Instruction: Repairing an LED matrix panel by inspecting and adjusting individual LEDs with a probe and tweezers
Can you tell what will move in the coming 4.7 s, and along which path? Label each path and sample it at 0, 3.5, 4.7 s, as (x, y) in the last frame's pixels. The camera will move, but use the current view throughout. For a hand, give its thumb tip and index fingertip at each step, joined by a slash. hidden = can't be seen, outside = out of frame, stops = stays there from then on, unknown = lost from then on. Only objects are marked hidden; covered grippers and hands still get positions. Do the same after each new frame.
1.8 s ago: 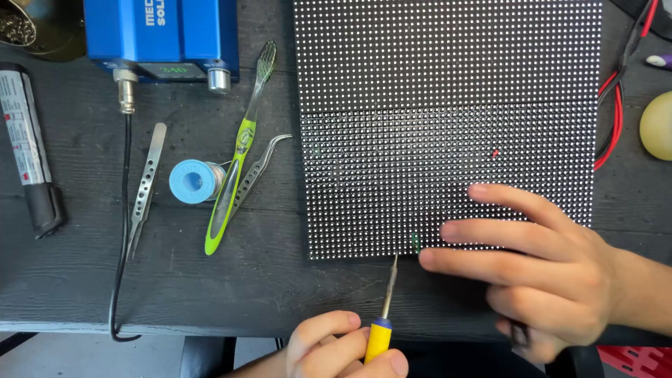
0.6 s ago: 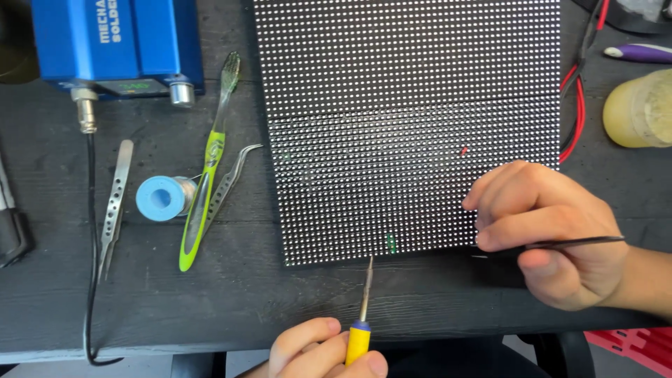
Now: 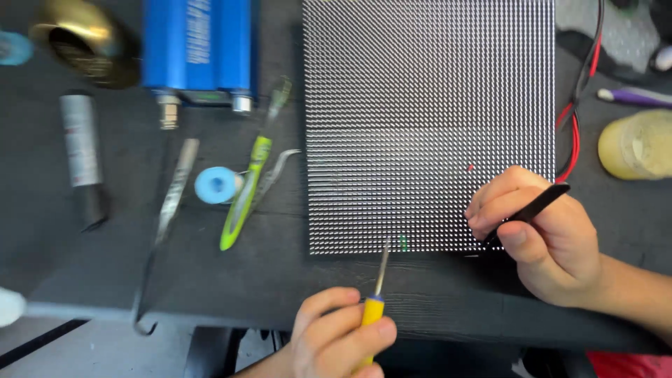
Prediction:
black tweezers: (528, 212) hidden (385, 174)
left hand: (368, 374)/(382, 327) (387, 169)/(396, 160) (429, 187)/(434, 173)
right hand: (513, 227)/(476, 228) (531, 263)/(512, 261) (482, 200)/(480, 184)

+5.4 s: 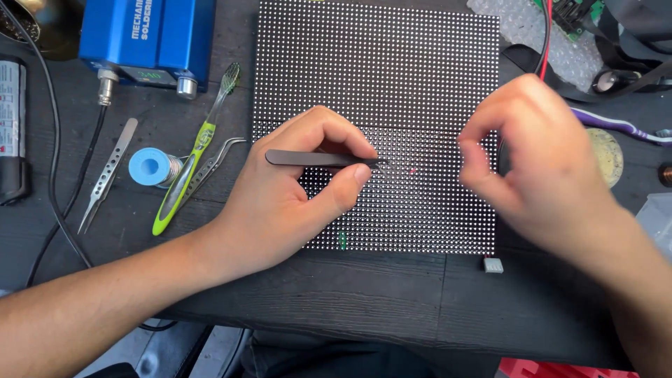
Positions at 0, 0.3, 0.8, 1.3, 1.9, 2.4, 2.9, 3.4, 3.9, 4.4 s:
black tweezers: (323, 160) (340, 170) (365, 195) (364, 197) (363, 196) (364, 197) (363, 195) (361, 194) (367, 188) (368, 179)
left hand: (362, 166)/(366, 160) (382, 184)/(384, 168) (387, 193)/(415, 181) (384, 195)/(415, 177) (385, 194)/(412, 178) (389, 195)/(416, 181) (388, 194)/(416, 180) (387, 190)/(410, 176) (391, 184)/(414, 170) (390, 178)/(412, 163)
right hand: (465, 147)/(467, 140) (433, 176)/(432, 160) (436, 183)/(433, 163) (435, 183)/(433, 163) (434, 185)/(433, 163) (430, 182)/(431, 162) (428, 177)/(433, 168) (429, 178)/(432, 167) (576, 85)/(587, 88) (636, 75)/(628, 83)

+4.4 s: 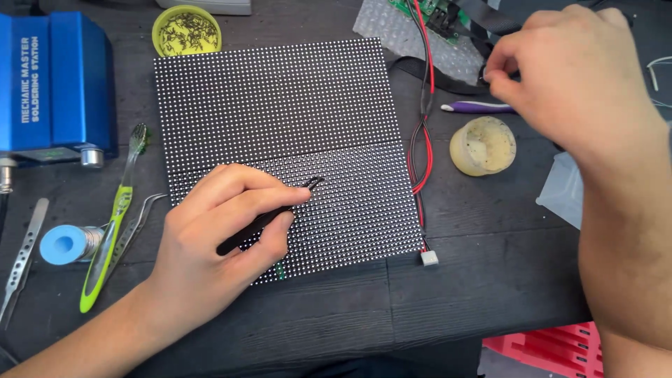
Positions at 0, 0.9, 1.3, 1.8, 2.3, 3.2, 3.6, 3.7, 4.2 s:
black tweezers: (265, 219) (242, 217) (216, 211) (157, 252) (181, 308) (205, 316) (207, 317) (207, 318) (209, 313)
left hand: (288, 213)/(303, 196) (276, 209)/(275, 195) (246, 214)/(260, 199) (203, 250)/(200, 233) (216, 291)/(203, 288) (225, 295)/(224, 290) stops
right hand: (499, 71)/(497, 78) (442, 114)/(465, 102) (315, 306)/(315, 227) (284, 297)/(269, 222) (283, 285)/(268, 216) stops

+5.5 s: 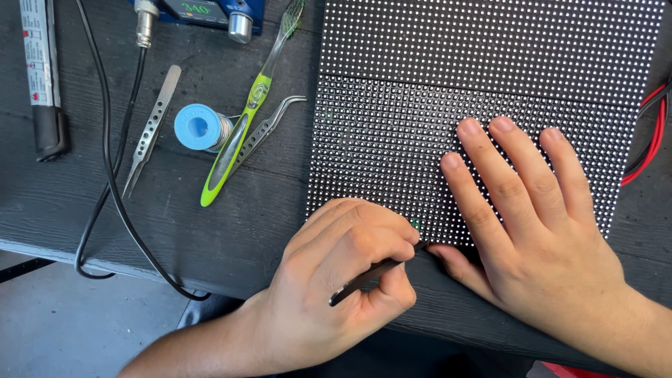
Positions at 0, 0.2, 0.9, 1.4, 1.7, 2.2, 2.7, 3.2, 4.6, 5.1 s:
black tweezers: (372, 274) (371, 274) (373, 275) (373, 275) (373, 275) (371, 276) (371, 277) (374, 277) (364, 264) (407, 284)
left hand: (392, 247)/(404, 255) (390, 247)/(405, 253) (390, 248)/(405, 253) (391, 248)/(406, 254) (391, 248)/(403, 252) (389, 246)/(403, 252) (390, 244)/(405, 250) (391, 247)/(404, 252) (398, 259)/(400, 232) (391, 256)/(419, 228)

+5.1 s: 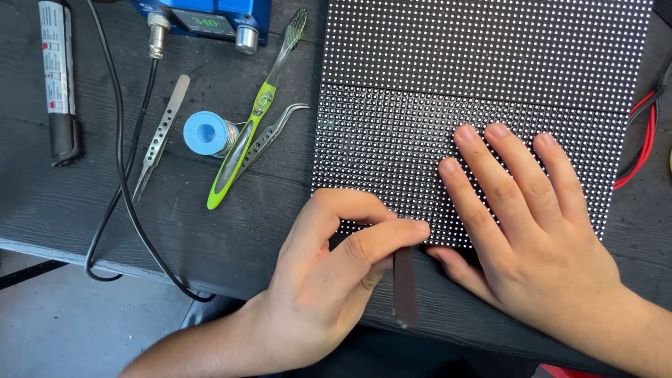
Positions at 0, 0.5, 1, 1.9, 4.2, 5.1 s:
black tweezers: (404, 278) (430, 263) (439, 262) (442, 263) (444, 266) (448, 268)
left hand: (389, 252)/(416, 226) (403, 248)/(431, 225) (407, 246)/(437, 223) (416, 250)/(439, 223) (411, 251)/(441, 225) (412, 254)/(444, 226)

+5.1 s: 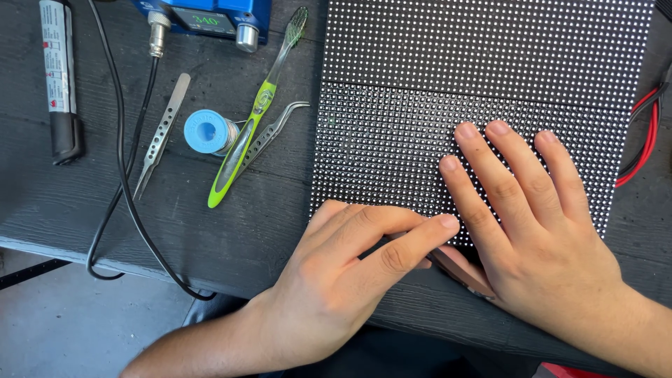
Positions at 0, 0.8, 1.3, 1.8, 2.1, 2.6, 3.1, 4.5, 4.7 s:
black tweezers: (452, 266) (443, 256) (434, 248) (397, 247) (383, 279) (406, 257) (422, 268) (429, 282) (427, 283)
left hand: (415, 252)/(447, 224) (413, 248)/(437, 220) (418, 252)/(434, 214) (403, 251)/(415, 215) (419, 265)/(419, 213) (434, 241)/(434, 183) (446, 246)/(456, 198) (453, 253)/(462, 211) (452, 250)/(463, 209)
right hand: (432, 243)/(446, 161) (429, 249)/(446, 161) (430, 256)/(446, 161) (429, 248)/(450, 162) (430, 249)/(451, 162) (432, 250)/(453, 163) (436, 250)/(457, 164) (443, 248)/(462, 166) (442, 249)/(464, 165)

